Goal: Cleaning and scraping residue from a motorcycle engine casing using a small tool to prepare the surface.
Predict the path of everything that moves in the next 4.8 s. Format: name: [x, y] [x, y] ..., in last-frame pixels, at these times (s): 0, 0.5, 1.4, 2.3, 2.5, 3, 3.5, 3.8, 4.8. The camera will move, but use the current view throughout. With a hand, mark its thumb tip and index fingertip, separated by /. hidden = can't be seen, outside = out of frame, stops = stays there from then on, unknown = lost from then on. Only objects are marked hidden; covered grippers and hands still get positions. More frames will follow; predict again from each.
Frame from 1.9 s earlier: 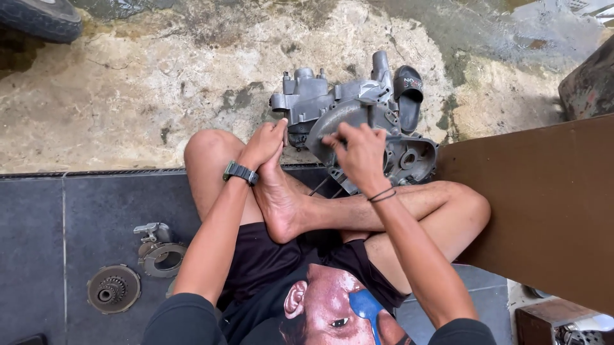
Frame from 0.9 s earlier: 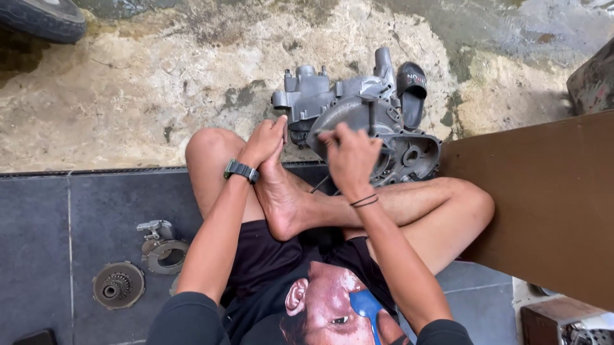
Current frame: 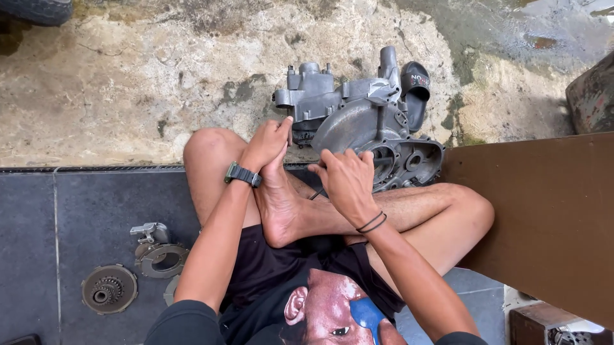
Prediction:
small dark wire brush: [324, 170] [357, 171] [348, 168] [337, 163] [330, 140] [323, 146] [339, 167] [331, 150] [327, 155]
left hand: [289, 121]/[289, 149] [327, 192]/[316, 187] [333, 183]/[323, 190] [335, 182]/[324, 189] [336, 178]/[326, 191] [333, 181]/[324, 193] [336, 183]/[325, 183] [333, 179]/[323, 184] [332, 182]/[325, 190]
right hand: [310, 169]/[324, 168] [347, 171]/[354, 159] [339, 161]/[344, 163] [332, 166]/[338, 166] [324, 143]/[331, 146] [318, 146]/[326, 151] [335, 167]/[342, 168] [322, 147]/[329, 151] [320, 154]/[329, 159]

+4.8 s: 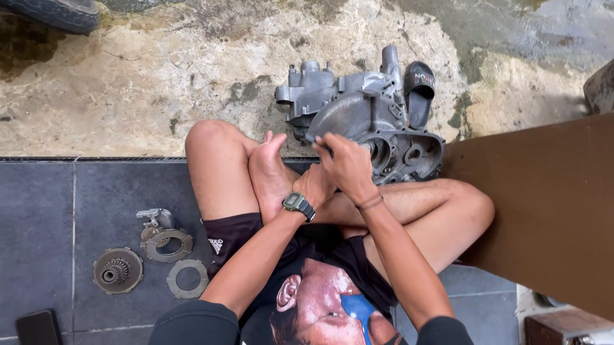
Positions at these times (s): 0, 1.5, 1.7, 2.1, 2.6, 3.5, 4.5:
small dark wire brush: [322, 145] [342, 124] [338, 162] [343, 124] [339, 144] [353, 117] [338, 157]
right hand: [316, 144]/[325, 148] [336, 123]/[341, 130] [334, 164]/[341, 166] [337, 122]/[343, 128] [332, 145]/[338, 148] [343, 112]/[347, 117] [333, 162]/[340, 162]

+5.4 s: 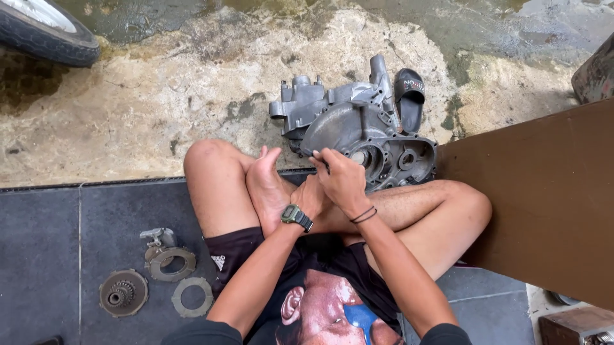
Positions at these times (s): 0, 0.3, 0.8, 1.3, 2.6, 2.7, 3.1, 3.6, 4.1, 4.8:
small dark wire brush: [321, 161] [357, 123] [358, 126] [355, 124] [351, 124] [328, 151] [318, 163] [315, 159] [354, 136] [366, 127]
right hand: [312, 159]/[319, 162] [350, 119]/[354, 126] [350, 123]/[355, 129] [348, 123]/[355, 130] [342, 123]/[351, 128] [324, 145]/[331, 154] [315, 165]/[321, 163] [312, 161]/[317, 160] [354, 142]/[354, 134] [375, 140]/[373, 137]

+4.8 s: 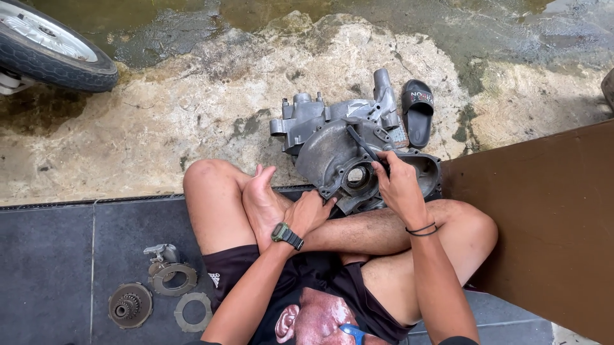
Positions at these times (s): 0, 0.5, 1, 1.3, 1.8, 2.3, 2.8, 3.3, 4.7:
small dark wire brush: [366, 147] [319, 175] [308, 179] [363, 149] [346, 155] [360, 153] [353, 149] [319, 171] [337, 164]
left hand: [334, 200]/[324, 204] [332, 200]/[321, 205] [325, 193]/[319, 206] [336, 200]/[322, 206] [342, 195]/[318, 212] stops
right hand: [375, 160]/[375, 157] [328, 184]/[330, 175] [323, 194]/[323, 181] [365, 157]/[368, 152] [352, 172]/[350, 171] [366, 161]/[361, 165] [357, 166]/[359, 171] [329, 190]/[333, 192] [342, 178]/[348, 184]

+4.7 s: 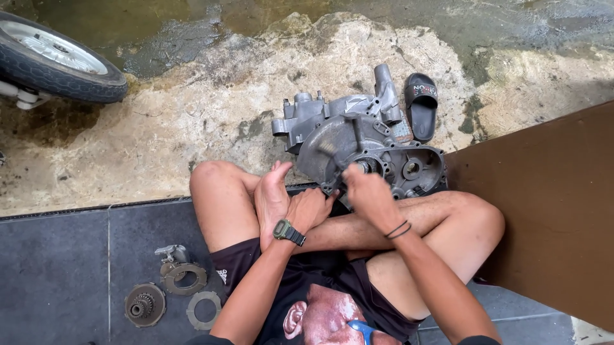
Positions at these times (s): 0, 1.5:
small dark wire brush: [339, 162] [348, 146]
right hand: [344, 175]/[351, 181] [350, 161]/[355, 172]

